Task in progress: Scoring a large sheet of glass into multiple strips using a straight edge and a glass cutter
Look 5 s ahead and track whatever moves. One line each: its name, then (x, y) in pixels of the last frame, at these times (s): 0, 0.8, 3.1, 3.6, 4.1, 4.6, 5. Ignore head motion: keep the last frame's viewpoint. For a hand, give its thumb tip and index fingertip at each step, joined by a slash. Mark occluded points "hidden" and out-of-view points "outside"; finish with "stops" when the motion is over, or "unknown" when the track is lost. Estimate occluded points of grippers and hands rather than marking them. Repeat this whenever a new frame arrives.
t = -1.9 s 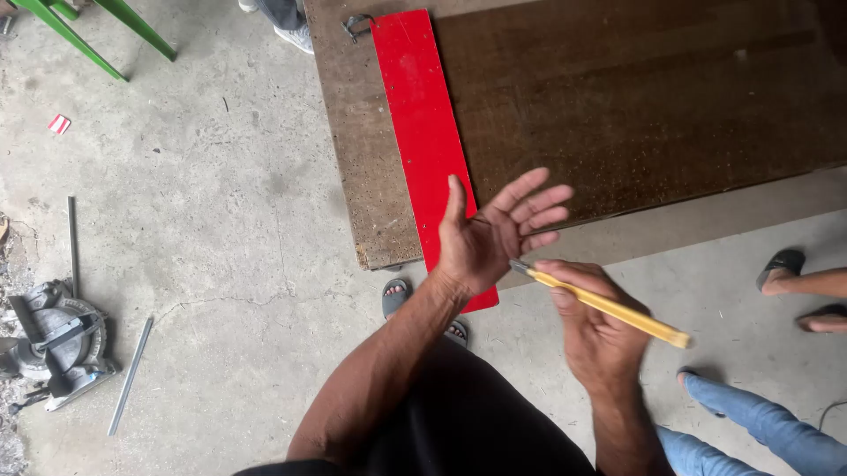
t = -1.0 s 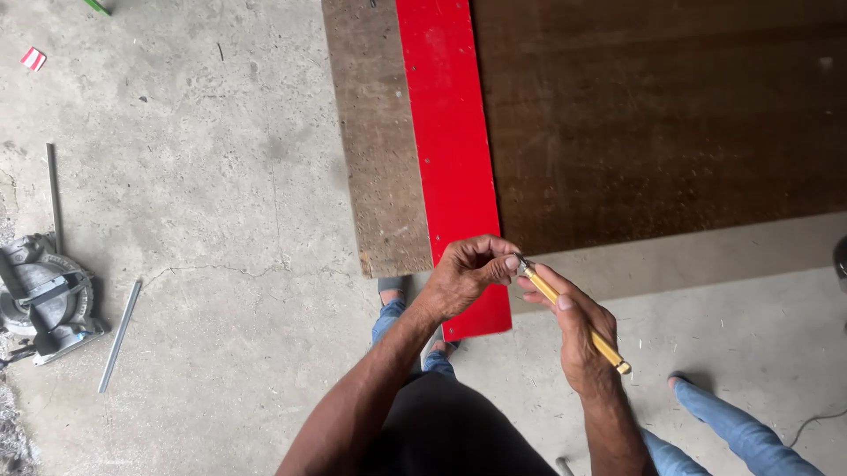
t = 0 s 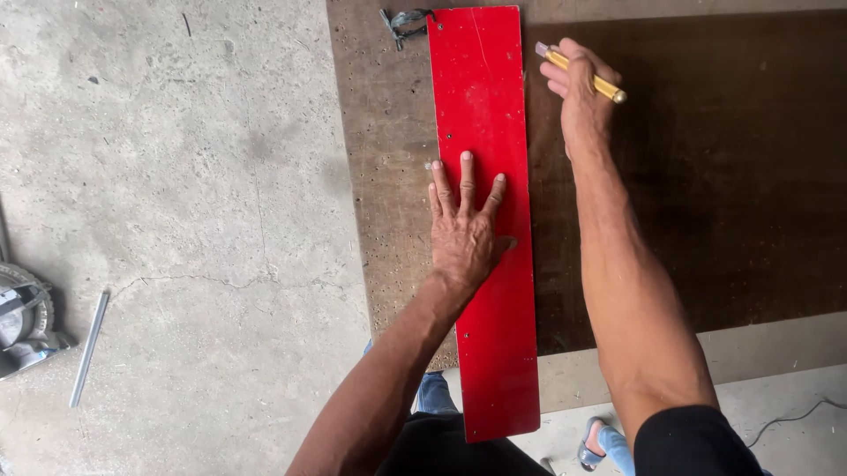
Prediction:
yellow glass cutter: (581, 73) (560, 43) (535, 452) (528, 408) (529, 398) (528, 404) (528, 409)
red straight edge board: (488, 218) (486, 210) hidden (501, 281) (502, 278) (501, 285) (491, 260)
right hand: (573, 62)/(559, 42) (551, 31)/(532, 24) (525, 446)/(522, 450) (543, 396)/(529, 381) (556, 379)/(527, 371) (558, 382)/(527, 373) (551, 386)/(520, 380)

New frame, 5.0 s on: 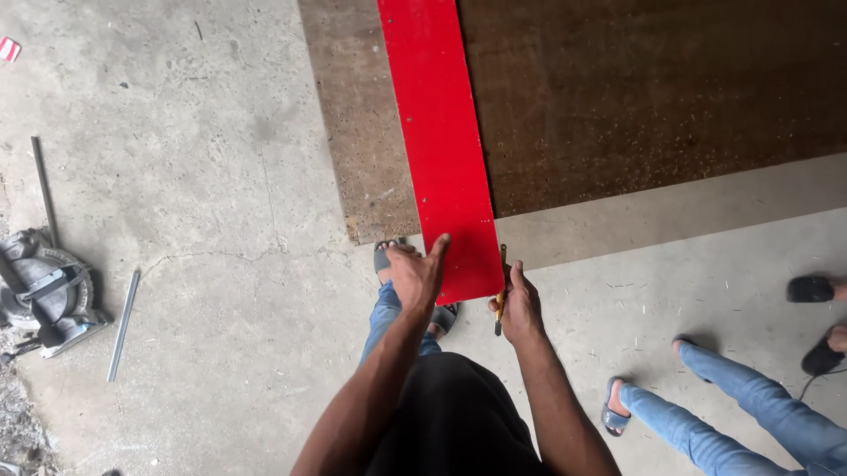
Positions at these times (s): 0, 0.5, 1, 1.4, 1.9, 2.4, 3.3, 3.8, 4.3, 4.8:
yellow glass cutter: (502, 290) (507, 346) (514, 368) (547, 382) (572, 375) (580, 334) (774, 267) (733, 330) (657, 205) outside
red straight edge board: (438, 126) (404, 129) (398, 138) (493, 118) (491, 100) (481, 85) (491, 103) (491, 103) (491, 103) (490, 87)
tinted glass strip: hidden hidden (414, 139) (402, 101) stops
left hand: (453, 238)/(421, 256) (435, 240)/(424, 254) (403, 240)/(388, 258) (488, 228)/(471, 243) (530, 180)/(478, 141) (539, 156)/(479, 112) (661, 290)/(658, 303) (639, 273)/(636, 262) (567, 159)/(550, 137) (519, 89)/(491, 23)
right hand: (520, 262)/(494, 266) (518, 314)/(497, 323) (517, 340)/(504, 344) (551, 355)/(533, 358) (580, 351)/(560, 353) (588, 311)/(571, 313) (810, 266)/(794, 246) (730, 320)/(688, 283) (647, 187)/(613, 174) outside

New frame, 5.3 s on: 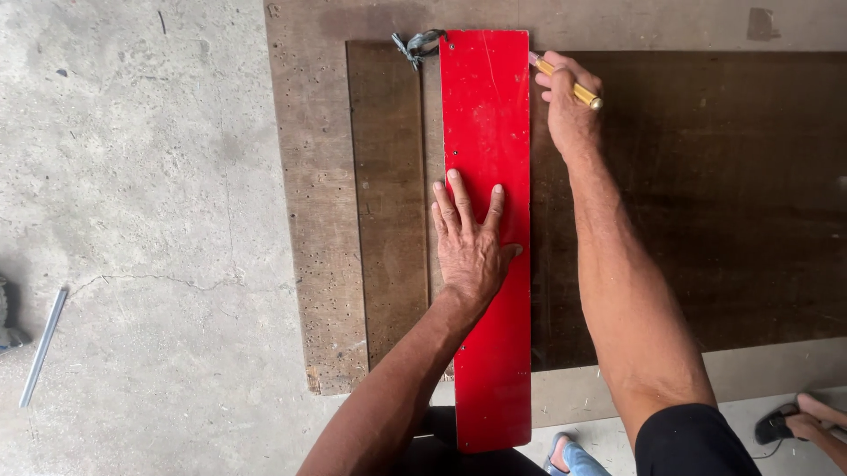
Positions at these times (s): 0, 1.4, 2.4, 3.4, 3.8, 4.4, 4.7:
yellow glass cutter: (566, 81) (559, 437) (535, 436) (521, 417) (519, 427) outside outside
red straight edge board: (488, 235) (491, 277) (498, 295) (500, 274) (490, 261) (491, 293) (473, 316)
left hand: (520, 254)/(502, 187) (523, 247)/(495, 184) (557, 380)/(553, 337) (541, 404)/(545, 369) (516, 437)/(474, 395) (485, 401)/(451, 400) (465, 422)/(443, 424)
right hand: (561, 72)/(546, 54) (558, 425)/(547, 395) (537, 437)/(531, 417) (552, 399)/(521, 388) (527, 400)/(514, 398) (511, 444)/(507, 441) (495, 474)/(497, 470)

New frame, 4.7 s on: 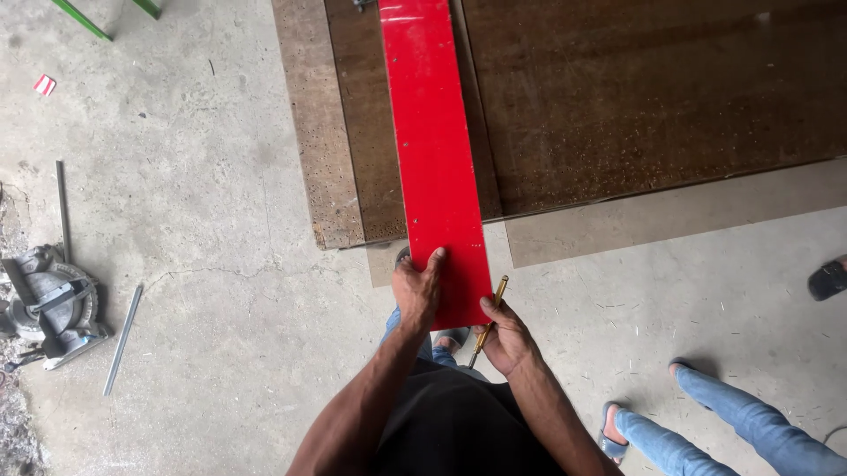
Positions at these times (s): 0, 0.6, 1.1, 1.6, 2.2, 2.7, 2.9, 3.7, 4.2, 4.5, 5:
yellow glass cutter: (488, 321) (485, 314) (570, 349) (633, 324) (683, 163) (741, 195) (758, 206) (796, 251) (734, 248) (700, 229) (615, 89)
red straight edge board: (433, 145) (378, 133) (470, 111) (490, 109) (503, 111) (503, 111) (503, 111) (503, 111) (503, 111) (503, 111) (499, 96)
left hand: (444, 247)/(431, 268) (391, 232)/(381, 254) (452, 207)/(453, 236) (505, 145)/(454, 111) (558, 148)/(546, 155) (615, 208)/(635, 228) (630, 219)/(653, 244) (675, 232)/(674, 233) (632, 198)/(642, 210) (627, 195)/(624, 195) (510, 88)/(473, 61)
right hand: (477, 292)/(481, 295) (476, 291)/(474, 292) (565, 330)/(558, 326) (629, 306)/(620, 301) (717, 154)/(695, 132) (787, 189)/(761, 163) (804, 199)/(778, 172) (783, 236)/(733, 230) (751, 237)/(698, 216) (703, 214)/(653, 196) (611, 68)/(586, 70)

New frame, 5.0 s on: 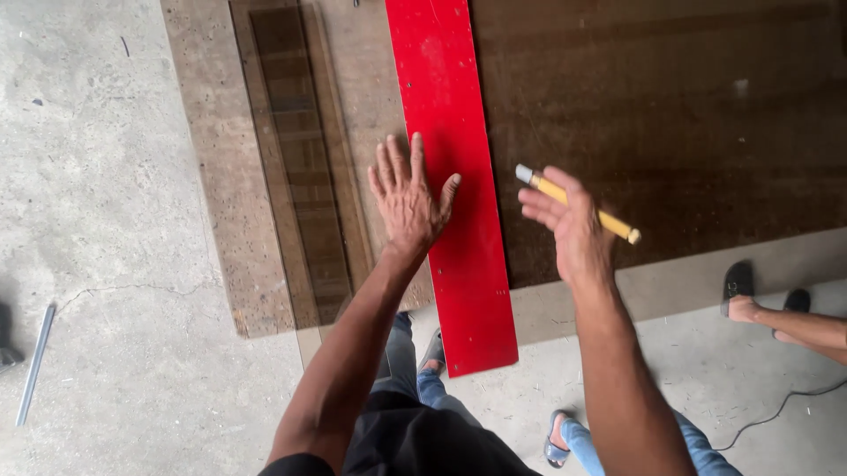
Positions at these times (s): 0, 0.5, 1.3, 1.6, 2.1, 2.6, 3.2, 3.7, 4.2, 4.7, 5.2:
yellow glass cutter: (578, 204) (516, 16) outside (500, 43) (526, 257) (541, 387) (525, 380) (510, 348) (514, 346) (511, 346) (512, 418)
red straight edge board: (451, 175) (451, 162) (451, 157) (453, 160) (460, 186) (467, 209) (468, 211) (466, 203) (466, 191) (451, 177) (435, 208)
left hand: (462, 177)/(421, 139) (472, 168)/(442, 125) (473, 167)/(444, 125) (475, 170)/(445, 127) (476, 172)/(444, 130) (479, 176)/(439, 133) (486, 191)/(454, 150) (515, 304)/(508, 267) (517, 305)/(509, 269) (465, 330)/(421, 314) (443, 332)/(429, 332)
right hand: (575, 184)/(548, 169) (509, 4)/outside outside (488, 24)/(473, 34) (523, 245)/(510, 228) (541, 372)/(529, 350) (516, 384)/(514, 381) (535, 326)/(511, 320) (537, 322)/(511, 323) (534, 321)/(506, 320) (531, 385)/(497, 392)

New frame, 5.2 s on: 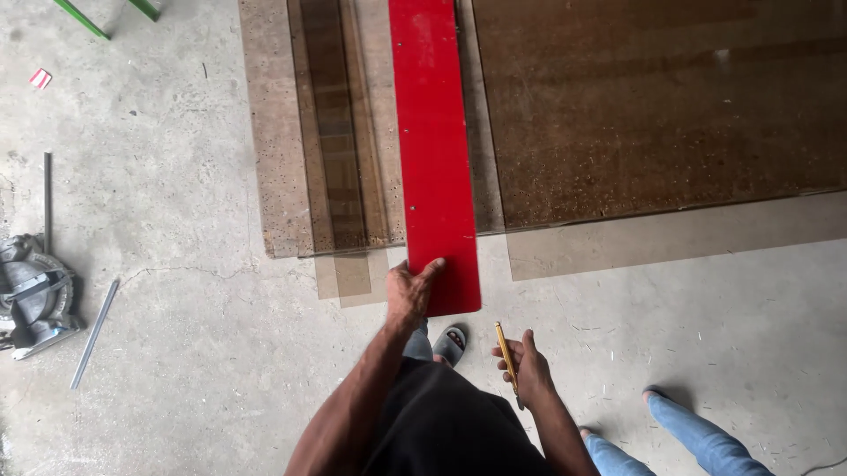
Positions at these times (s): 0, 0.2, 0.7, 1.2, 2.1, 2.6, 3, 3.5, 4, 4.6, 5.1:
yellow glass cutter: (510, 364) (506, 372) (508, 372) (547, 397) (651, 199) (741, 212) (701, 267) (620, 70) outside outside (554, 74)
red straight edge board: (434, 139) (391, 147) (350, 150) (482, 122) (512, 100) (533, 104) (533, 104) (510, 82) (503, 80) (502, 76) (507, 89)
tinted glass strip: hidden (385, 145) (349, 143) (351, 135) stops
left hand: (441, 260)/(430, 266) (402, 268)/(393, 276) (358, 258)/(351, 269) (456, 246)/(469, 243) (527, 145)/(501, 92) (633, 228)/(634, 241) (616, 224)/(614, 225) (522, 106)/(490, 68) (531, 119)/(503, 70) stops
right hand: (529, 330)/(496, 340) (519, 340)/(492, 352) (513, 343)/(494, 355) (554, 373)/(533, 381) (671, 195)/(660, 191) (783, 213)/(764, 195) (695, 249)/(645, 225) (608, 45)/(589, 51) outside outside (547, 60)/(537, 60)

